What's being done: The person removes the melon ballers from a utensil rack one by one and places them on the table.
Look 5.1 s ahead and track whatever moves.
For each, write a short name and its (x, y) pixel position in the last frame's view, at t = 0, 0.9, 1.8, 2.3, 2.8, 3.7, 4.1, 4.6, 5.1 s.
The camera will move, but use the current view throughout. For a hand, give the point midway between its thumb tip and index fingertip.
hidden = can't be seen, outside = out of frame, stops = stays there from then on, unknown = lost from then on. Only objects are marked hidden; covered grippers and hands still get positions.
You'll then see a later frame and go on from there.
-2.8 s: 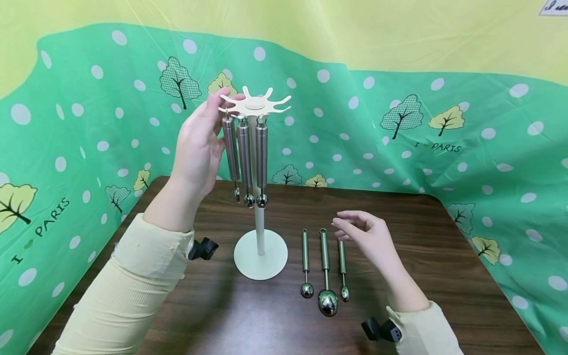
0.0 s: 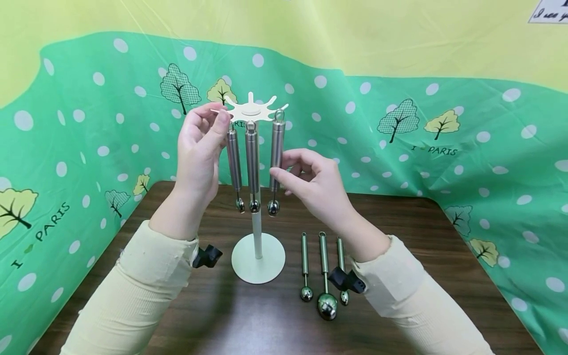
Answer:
small steel melon baller: (276, 165) (319, 178) (366, 224) (370, 237) (370, 249) (364, 262) (360, 264) stops
left hand: (231, 110) (230, 105) (230, 92) (229, 95) (229, 99) (228, 102) (228, 104) stops
right hand: (283, 167) (326, 181) (374, 221) (380, 232) (379, 244) (372, 257) (369, 260) (367, 264) (368, 265)

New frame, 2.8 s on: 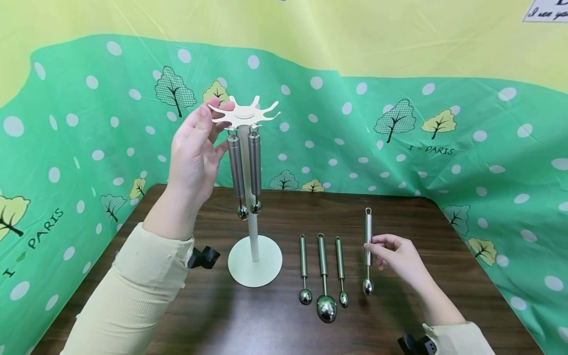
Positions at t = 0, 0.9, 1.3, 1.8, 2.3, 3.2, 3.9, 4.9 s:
small steel melon baller: (368, 250) (362, 264) (358, 264) (357, 266) (358, 267) (356, 268) (356, 269) (357, 274)
right hand: (378, 245) (371, 258) (367, 261) (366, 265) (367, 266) (366, 265) (367, 263) (355, 219)

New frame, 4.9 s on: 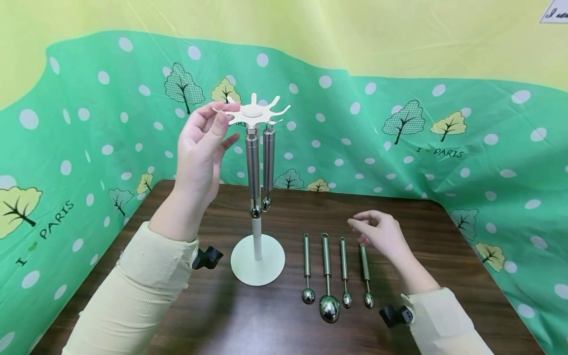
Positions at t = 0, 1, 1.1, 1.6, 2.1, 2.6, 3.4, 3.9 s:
small steel melon baller: (269, 167) (269, 167) (269, 167) (269, 167) (269, 167) (272, 167) (297, 164) (327, 167)
left hand: (234, 111) (233, 113) (234, 114) (236, 115) (236, 115) (225, 98) (230, 98) (232, 102)
right hand: (361, 220) (319, 187) (314, 185) (293, 171) (281, 166) (279, 169) (305, 166) (335, 168)

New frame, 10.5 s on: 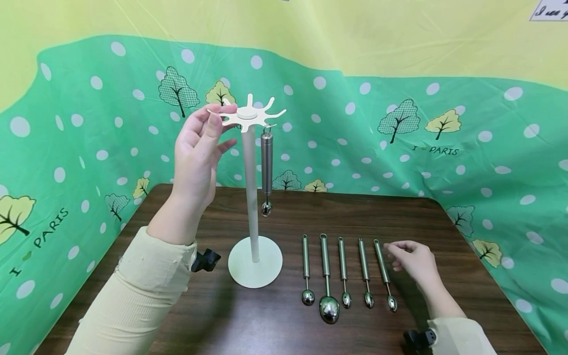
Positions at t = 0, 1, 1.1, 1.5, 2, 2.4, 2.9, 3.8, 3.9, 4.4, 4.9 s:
small steel melon baller: (267, 171) (267, 171) (267, 171) (267, 171) (267, 171) (267, 171) (266, 174) (272, 178) (275, 178) (285, 179) (309, 182)
right hand: (398, 247) (362, 218) (358, 216) (337, 209) (308, 193) (286, 179) (274, 179) (278, 183) (281, 182) (292, 181) (316, 185)

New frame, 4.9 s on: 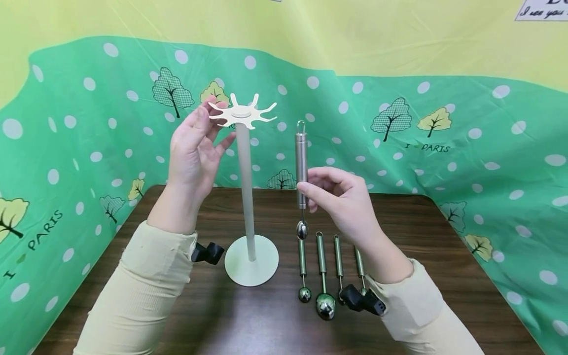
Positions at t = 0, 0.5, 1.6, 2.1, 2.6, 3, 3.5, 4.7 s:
small steel melon baller: (302, 179) (328, 190) (374, 223) (386, 238) (398, 255) (402, 263) (400, 269) (397, 271)
right hand: (310, 183) (336, 192) (384, 221) (394, 234) (405, 248) (410, 258) (409, 264) (407, 268)

